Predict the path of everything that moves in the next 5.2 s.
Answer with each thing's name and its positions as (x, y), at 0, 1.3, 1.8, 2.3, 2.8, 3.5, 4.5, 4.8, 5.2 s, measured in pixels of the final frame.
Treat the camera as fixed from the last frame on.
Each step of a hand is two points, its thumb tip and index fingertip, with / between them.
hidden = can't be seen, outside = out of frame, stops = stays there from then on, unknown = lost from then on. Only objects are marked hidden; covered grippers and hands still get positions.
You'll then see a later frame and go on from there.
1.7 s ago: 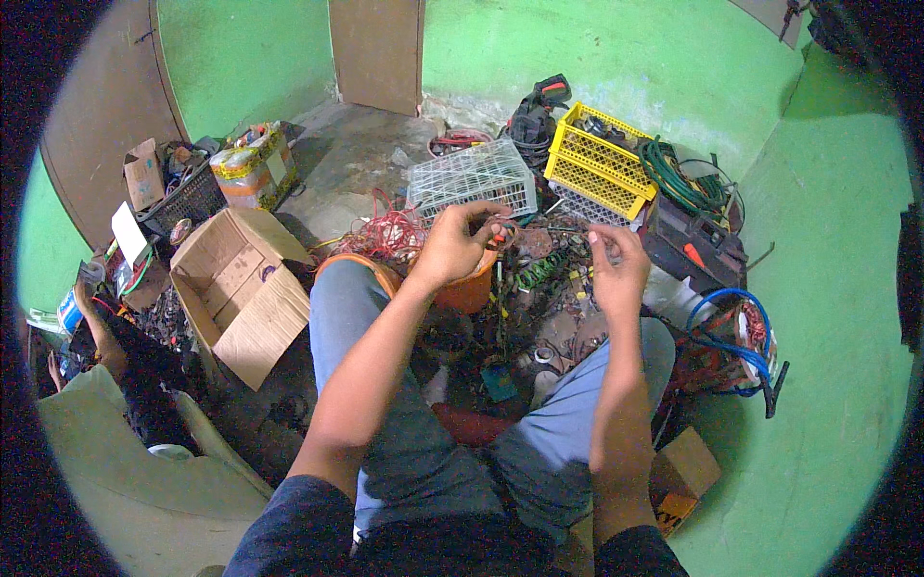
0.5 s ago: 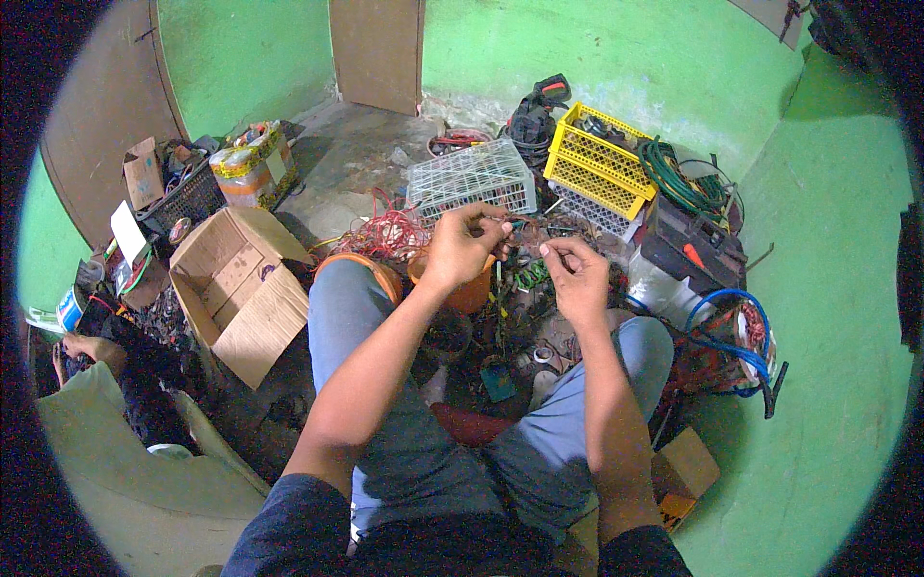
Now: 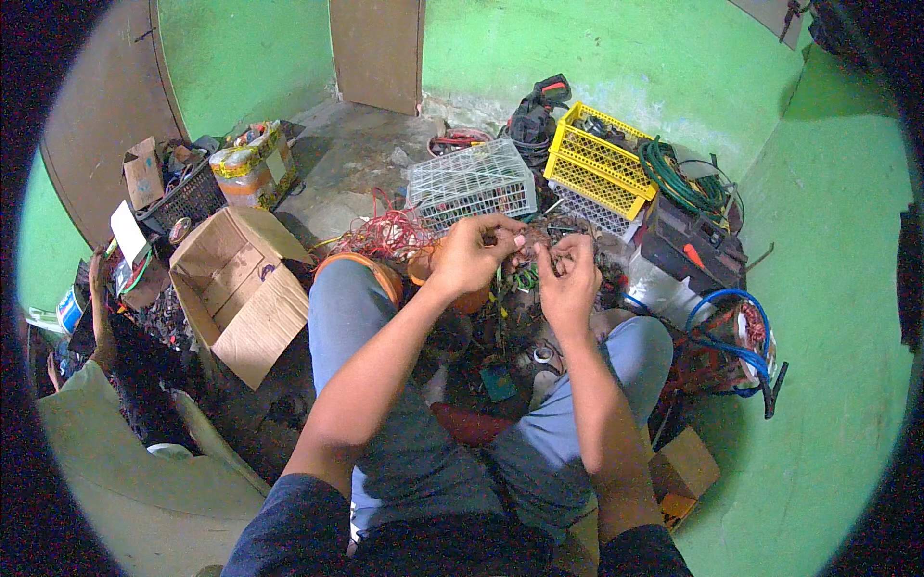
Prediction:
small coil of copper wire: (527, 244) (504, 236) (497, 234) (522, 240) (513, 239) (529, 249) (517, 248) (508, 240) (490, 226)
left hand: (522, 240)/(523, 233) (501, 216)/(506, 212) (492, 217)/(492, 212) (507, 232)/(515, 219) (511, 229)/(509, 222) (523, 251)/(525, 242) (509, 233)/(516, 230) (500, 220)/(506, 216) (480, 209)/(484, 205)
right hand: (543, 248)/(556, 238) (606, 229)/(596, 228) (578, 248)/(571, 239) (547, 253)/(547, 245) (540, 254)/(542, 247) (544, 251)/(560, 229) (601, 238)/(584, 240) (621, 235)/(604, 234) (598, 248)/(597, 242)

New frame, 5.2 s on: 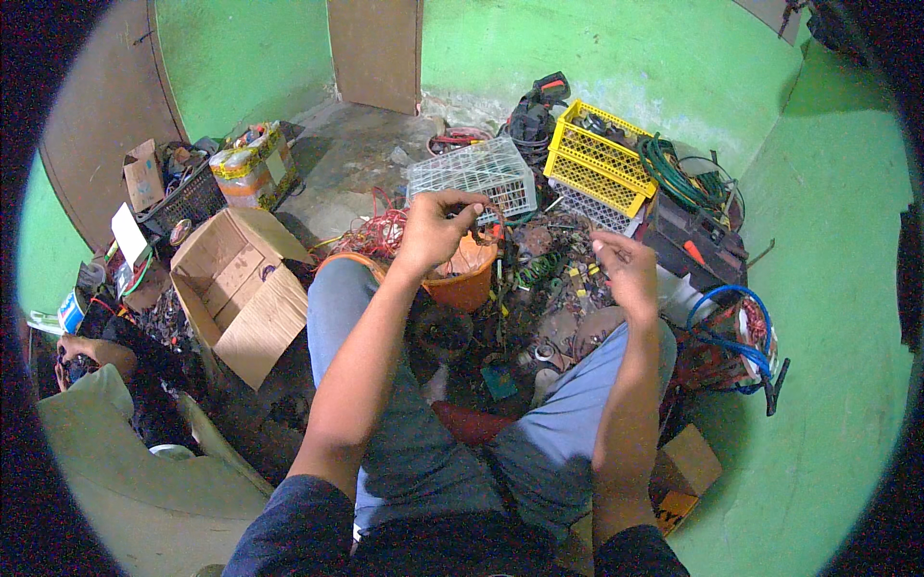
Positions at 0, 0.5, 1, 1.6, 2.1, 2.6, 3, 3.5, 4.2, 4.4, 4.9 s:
small coil of copper wire: (488, 224) (505, 236) (511, 237) (532, 246) (525, 246) (512, 239) (503, 228) (490, 219) (510, 237) (518, 243) (528, 246)
left hand: (477, 207)/(482, 202) (499, 223)/(502, 212) (506, 231)/(505, 215) (519, 252)/(525, 237) (510, 238)/(518, 228) (505, 224)/(507, 215) (488, 218)/(493, 204) (481, 212)/(483, 198) (505, 229)/(505, 217) (514, 238)/(514, 226) (520, 241)/(523, 231)
right hand: (596, 245)/(595, 238) (547, 249)/(545, 237) (541, 250)/(542, 247) (539, 256)/(552, 239) (542, 245)/(540, 233) (595, 234)/(587, 232) (621, 233)/(609, 226) (597, 242)/(594, 235) (532, 262)/(534, 254) (527, 260)/(532, 254) (535, 249)/(540, 233)

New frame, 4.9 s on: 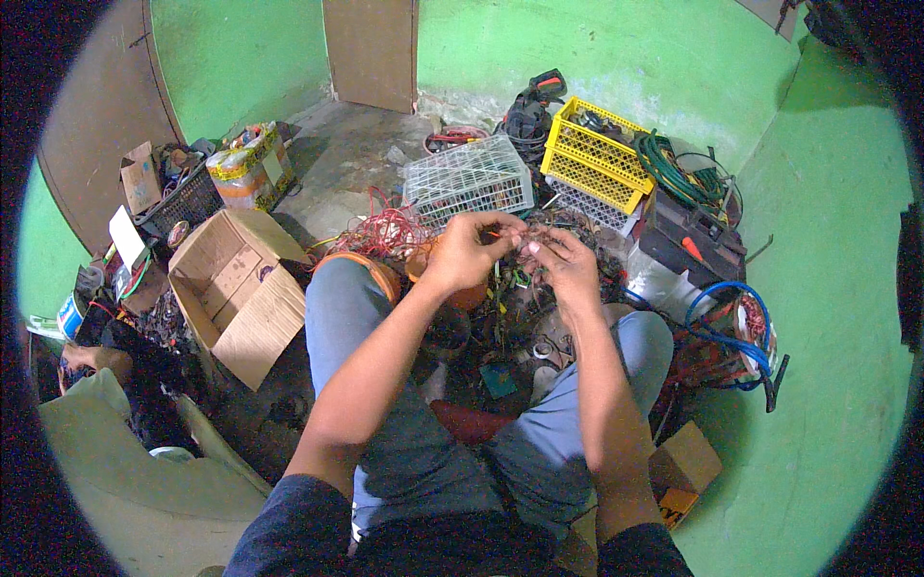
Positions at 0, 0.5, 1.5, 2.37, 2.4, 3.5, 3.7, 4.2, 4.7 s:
small coil of copper wire: (525, 244) (508, 235) (492, 232) (525, 240) (526, 238) (523, 244) (531, 241) (526, 241) (506, 231)
left hand: (518, 239)/(520, 229) (498, 217)/(502, 211) (486, 214)/(489, 203) (513, 239)/(515, 234) (513, 237)/(516, 232) (517, 233)/(514, 230) (521, 234)/(520, 232) (513, 227)/(513, 228) (496, 219)/(494, 218)
right hand: (533, 247)/(538, 231) (585, 226)/(575, 229) (611, 227)/(618, 229) (540, 242)/(545, 242) (542, 242)/(547, 241) (538, 247)/(546, 241) (545, 242)/(559, 229) (554, 239)/(553, 226) (588, 234)/(580, 232)

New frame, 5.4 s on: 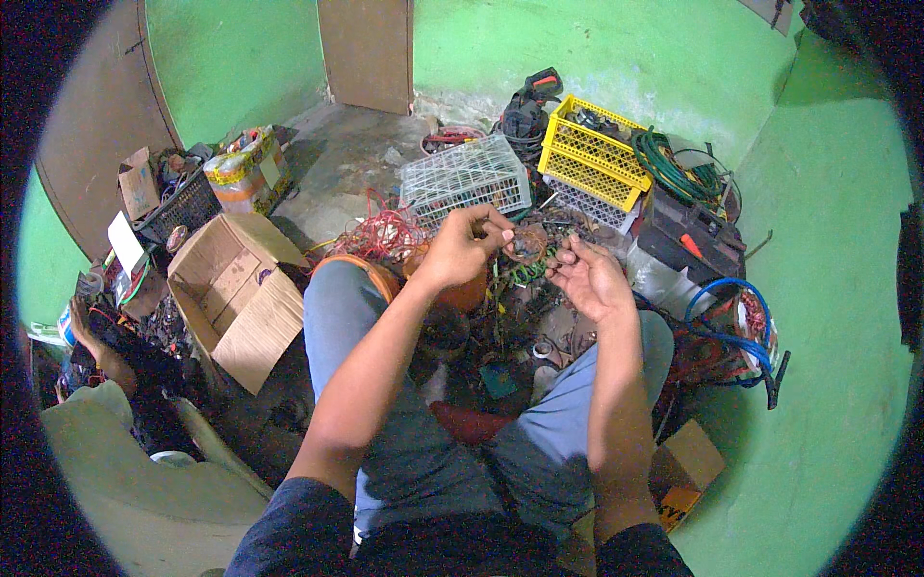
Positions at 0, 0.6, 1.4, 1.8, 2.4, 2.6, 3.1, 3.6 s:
small coil of copper wire: (517, 247) (496, 235) (480, 230) (493, 237) (495, 230) (512, 232) (507, 232) (515, 241)
left hand: (510, 236)/(508, 236) (488, 226)/(488, 222) (469, 212)/(469, 212) (481, 217)/(483, 216) (477, 214)/(480, 210) (493, 222)/(496, 206) (494, 222)/(486, 209) (506, 234)/(505, 224)
right hand: (575, 235)/(567, 237) (624, 229)/(607, 227) (577, 241)/(574, 234) (529, 257)/(520, 253) (533, 256)/(532, 241) (537, 245)/(527, 245) (536, 252)/(534, 241) (531, 252)/(535, 248)

